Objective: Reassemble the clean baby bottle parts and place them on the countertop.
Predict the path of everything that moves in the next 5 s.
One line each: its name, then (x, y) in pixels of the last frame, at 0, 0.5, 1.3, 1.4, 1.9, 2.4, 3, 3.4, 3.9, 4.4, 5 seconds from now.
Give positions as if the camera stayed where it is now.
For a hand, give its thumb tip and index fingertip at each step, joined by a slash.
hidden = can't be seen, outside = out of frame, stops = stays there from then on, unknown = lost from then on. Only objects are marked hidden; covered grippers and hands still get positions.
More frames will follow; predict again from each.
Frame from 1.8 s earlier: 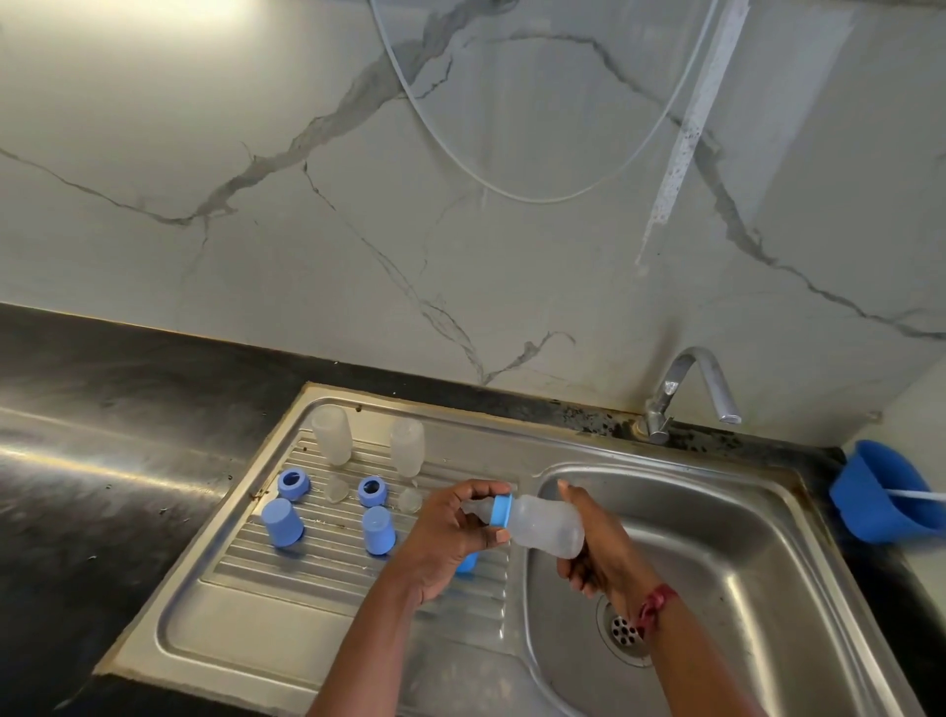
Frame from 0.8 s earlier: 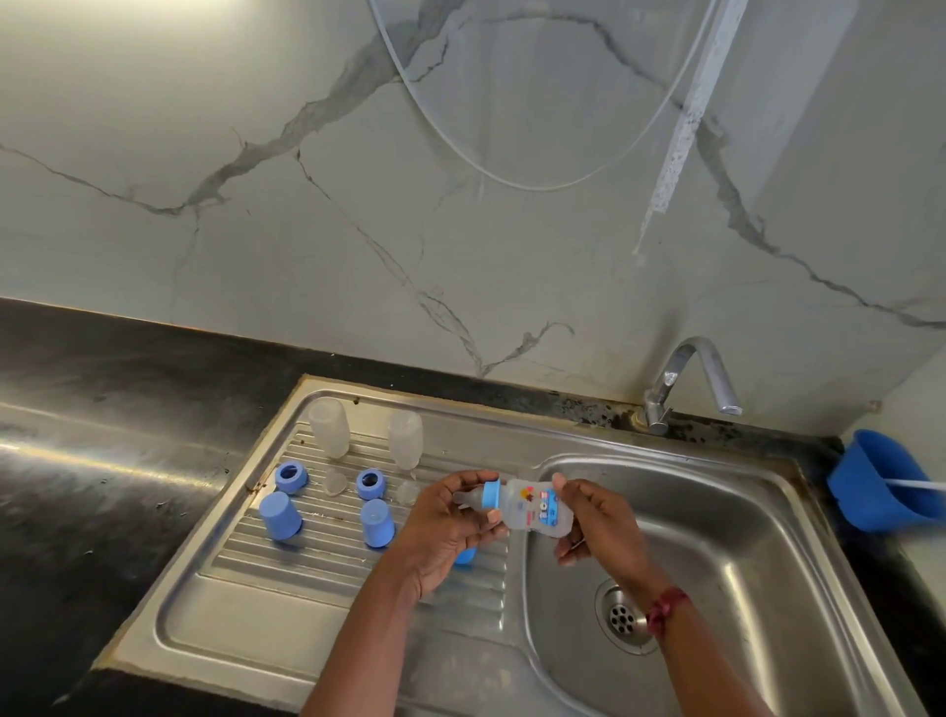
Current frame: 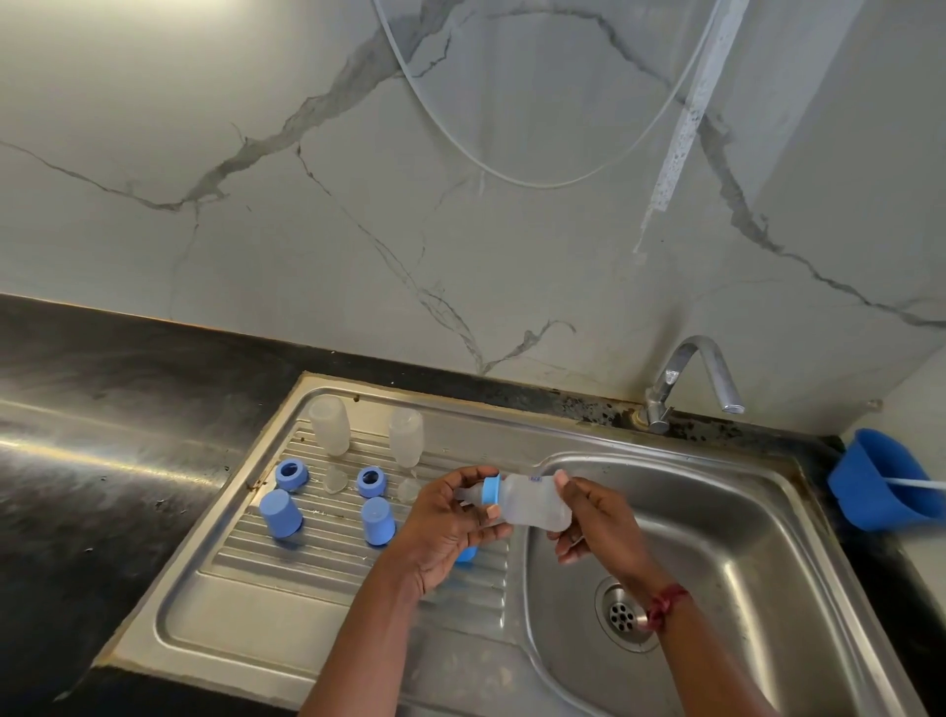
small printed baby bottle: (534, 501) (532, 498) (533, 503) (533, 505) (520, 507) (404, 521) (449, 514) (485, 503) (477, 505) stops
bright blue collar with nipple: (489, 492) (487, 490) (488, 492) (490, 493) (512, 463) (413, 472) (485, 496) (520, 499) (502, 500) hidden hidden
bright blue domed cap: (467, 554) (467, 554) (467, 554) (467, 554) (464, 546) (462, 539) (527, 484) (546, 491) (521, 496) stops
left hand: (508, 518)/(501, 480) (507, 517)/(502, 480) (503, 515)/(499, 482) (503, 517)/(500, 483) (517, 479)/(514, 490) (398, 476)/(400, 479) (480, 518)/(457, 491) (518, 519)/(493, 482) (510, 516)/(481, 476) stops
right hand: (560, 476)/(539, 487) (542, 511)/(546, 470) (547, 497)/(545, 484) (548, 490)/(544, 491) (502, 541)/(533, 514) (451, 560)/(458, 510) (548, 475)/(530, 476) (568, 486)/(539, 486) (535, 485)/(530, 481) stops

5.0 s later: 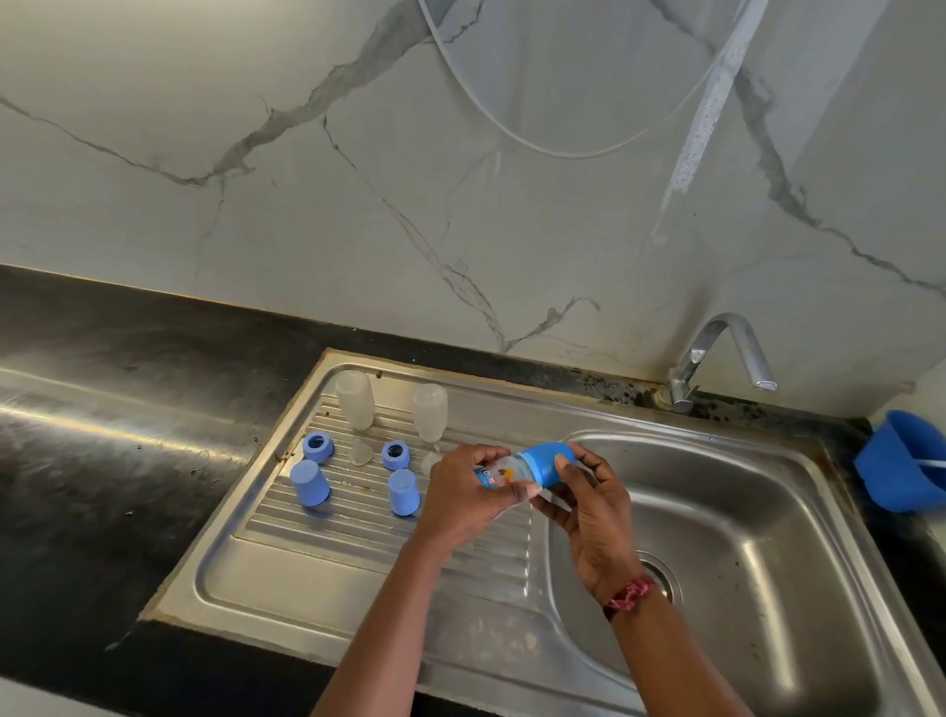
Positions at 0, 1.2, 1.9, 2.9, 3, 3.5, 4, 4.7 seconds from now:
small printed baby bottle: (504, 473) (501, 470) (406, 438) (278, 372) (276, 368) (271, 362) stops
bright blue domed cap: (548, 463) (542, 447) (443, 393) (274, 341) (271, 337) (260, 333) stops
left hand: (533, 484)/(503, 452) (536, 475)/(504, 447) (330, 410)/(335, 411) (205, 352)/(206, 343) (201, 351)/(202, 342) (214, 349)/(210, 335) (328, 406)/(331, 389) (372, 449)/(377, 440)
right hand: (559, 463)/(560, 449) (554, 446)/(554, 431) (405, 432)/(417, 406) (256, 368)/(275, 338) (254, 365)/(273, 335) (254, 355)/(275, 324) (407, 424)/(405, 414) (457, 449)/(457, 445)

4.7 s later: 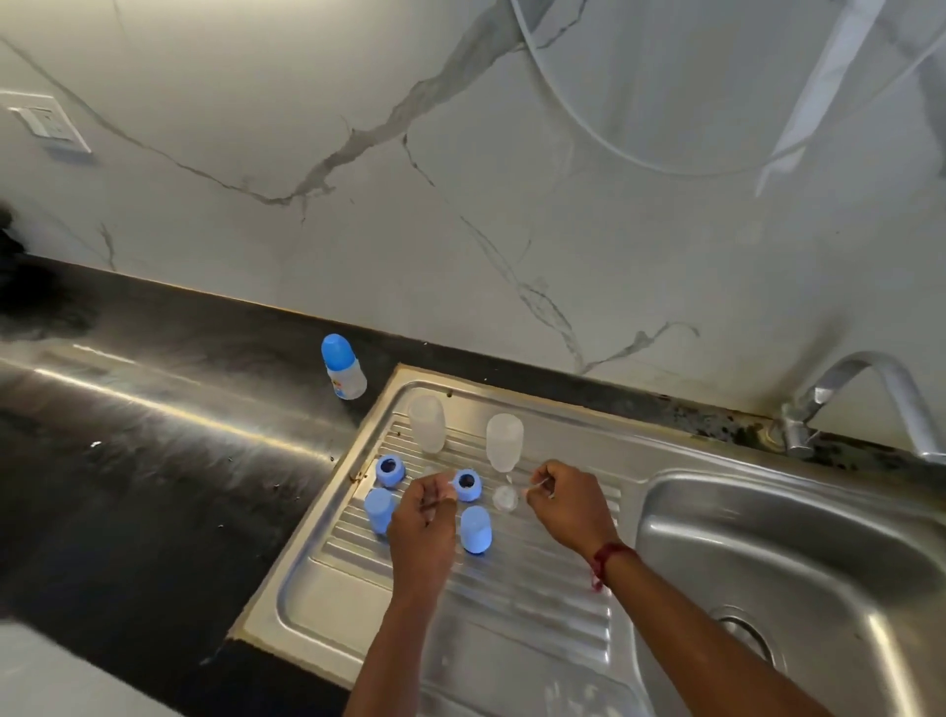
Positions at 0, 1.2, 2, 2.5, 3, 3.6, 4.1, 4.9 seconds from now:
light blue screw ring: (467, 483) (469, 479) (520, 483) (540, 496) (559, 505) (555, 521) (560, 533) (566, 539)
clear silicone nipple: (506, 497) (501, 497) (553, 489) (550, 507) (565, 509) (554, 523) (561, 536) (563, 539)
left hand: (446, 489)/(451, 479) (473, 481)/(464, 465) (510, 481)/(525, 480) (531, 502)/(546, 499) (547, 506)/(561, 509) (549, 524)/(566, 536) (551, 535)/(566, 536) (568, 551)/(593, 548)
right hand: (533, 490)/(533, 485) (499, 497)/(499, 481) (542, 501)/(552, 473) (531, 514)/(548, 505) (560, 519)/(568, 502) (573, 520)/(574, 497) (575, 552)/(558, 535) (577, 537)/(561, 534)

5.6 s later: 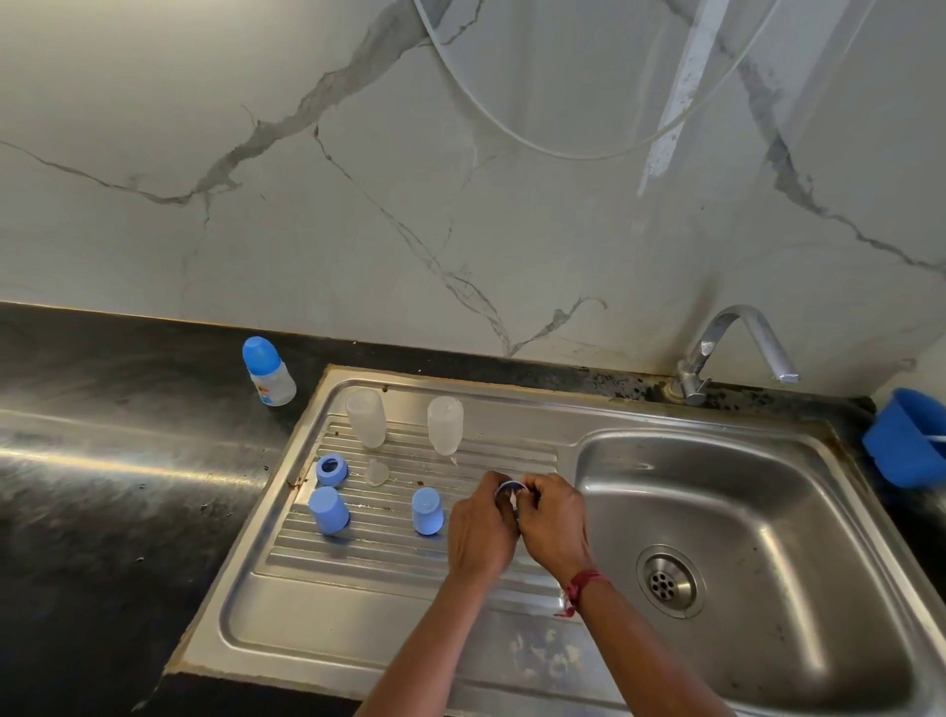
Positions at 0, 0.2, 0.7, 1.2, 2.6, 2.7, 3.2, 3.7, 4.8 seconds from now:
plain frosted baby bottle: (445, 424) (445, 424) (445, 424) (445, 424) (488, 429) (499, 433) (554, 477) (562, 504) (529, 467)
light blue screw ring: (511, 494) (506, 501) (508, 542) (507, 492) (416, 447) (423, 451) (506, 493) (518, 516) (488, 465)
clear silicone nipple: hidden hidden hidden (497, 472) (397, 459) (403, 464) (479, 500) (493, 524) (466, 466)
left hand: (499, 491)/(511, 494) (504, 501)/(515, 497) (506, 544)/(498, 530) (515, 492)/(500, 481) (432, 457)/(416, 437) (437, 461)/(421, 440) (519, 493)/(499, 472) (533, 542)/(520, 501) (509, 482)/(477, 439)
right hand: (524, 495)/(510, 496) (517, 502)/(507, 498) (519, 550)/(513, 539) (549, 517)/(539, 488) (504, 447)/(504, 401) (517, 453)/(518, 405) (591, 507)/(582, 449) (589, 493)/(586, 494) (550, 470)/(546, 439)

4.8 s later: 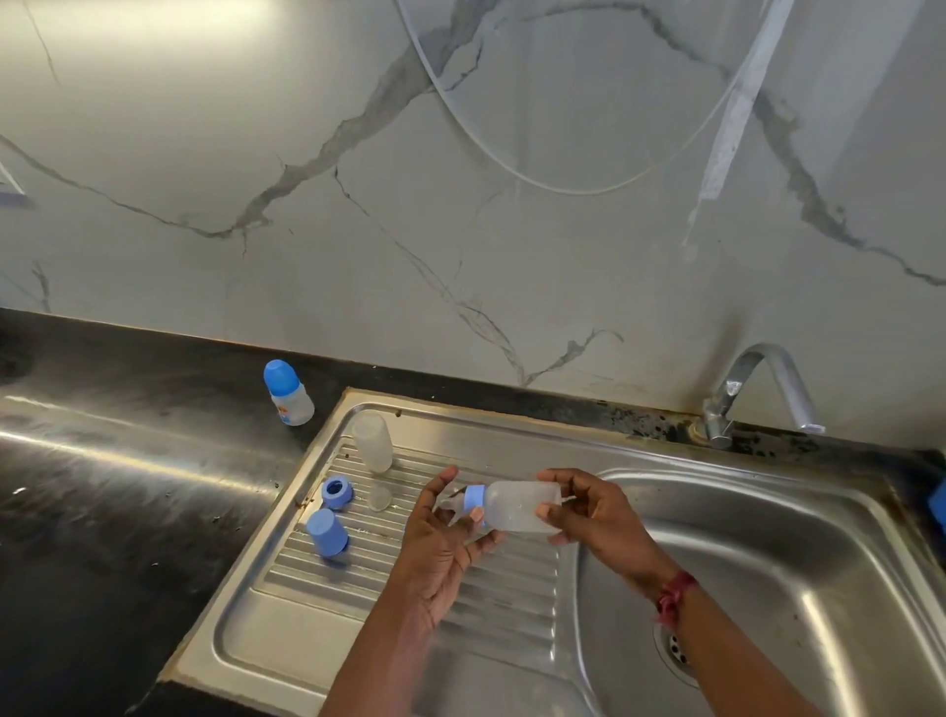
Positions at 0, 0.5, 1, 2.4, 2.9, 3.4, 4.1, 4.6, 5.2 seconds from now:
plain frosted baby bottle: (522, 506) (535, 522) (517, 529) (321, 588) (392, 578) (444, 558) (450, 552) (441, 530) (382, 546)
light blue screw ring: (475, 501) (486, 509) (470, 512) (342, 533) (423, 541) (472, 535) hidden hidden hidden
clear silicone nipple: (452, 501) (463, 508) (449, 506) (351, 510) (440, 521) hidden hidden hidden hidden
light blue flat-topped cap: (414, 538) (414, 538) hidden (415, 541) (481, 515) (494, 518) (490, 525) (479, 495) (435, 499)
left hand: (492, 522)/(469, 473) (502, 530)/(477, 477) (477, 521)/(454, 479) (342, 547)/(327, 546) (407, 570)/(397, 548) (466, 562)/(457, 528) (471, 573)/(455, 530) (461, 553)/(449, 507) (353, 539)/(345, 500)
right hand: (538, 512)/(538, 479) (574, 479)/(540, 514) (525, 547)/(530, 513) (415, 549)/(424, 514) (502, 499)/(497, 500) (513, 497)/(505, 498) (500, 511)/(500, 509) (479, 517)/(476, 510) (409, 531)/(419, 511)

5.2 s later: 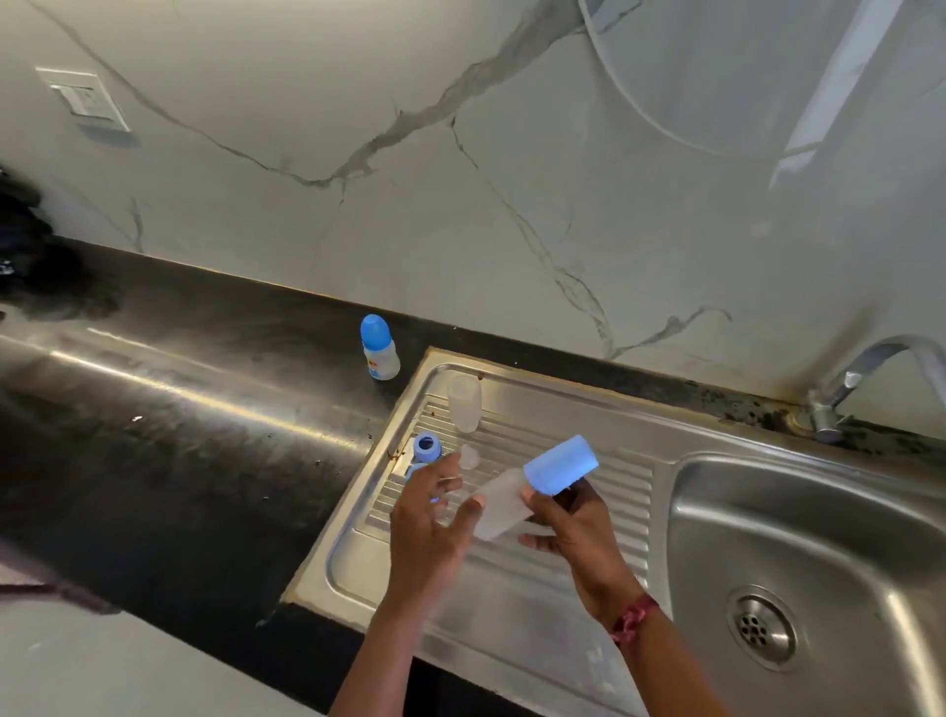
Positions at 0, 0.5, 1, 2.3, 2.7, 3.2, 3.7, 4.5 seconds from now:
plain frosted baby bottle: (500, 503) (365, 436) (339, 405) (345, 396) stops
light blue flat-topped cap: (560, 464) (373, 404) (331, 368) stops
light blue screw ring: (427, 446) (427, 446) (427, 446) (429, 437) (432, 439) (483, 456) (532, 505) (580, 538)
clear silicone nipple: (467, 457) (467, 457) (467, 457) (465, 453) (468, 456) (511, 479) (552, 515) (582, 540)
left hand: (482, 495)/(464, 456) (299, 429)/(293, 413) (283, 403)/(277, 391) (425, 436)/(417, 439) (434, 437)/(424, 427) (480, 451)/(484, 444) (522, 505)/(539, 499) (575, 541)/(600, 546)
right hand: (526, 491)/(531, 473) (362, 435)/(378, 397) (324, 394)/(345, 371) (458, 460)/(467, 439) (459, 457)/(467, 446) (501, 475)/(504, 467) (540, 527)/(559, 514) (580, 557)/(580, 528)

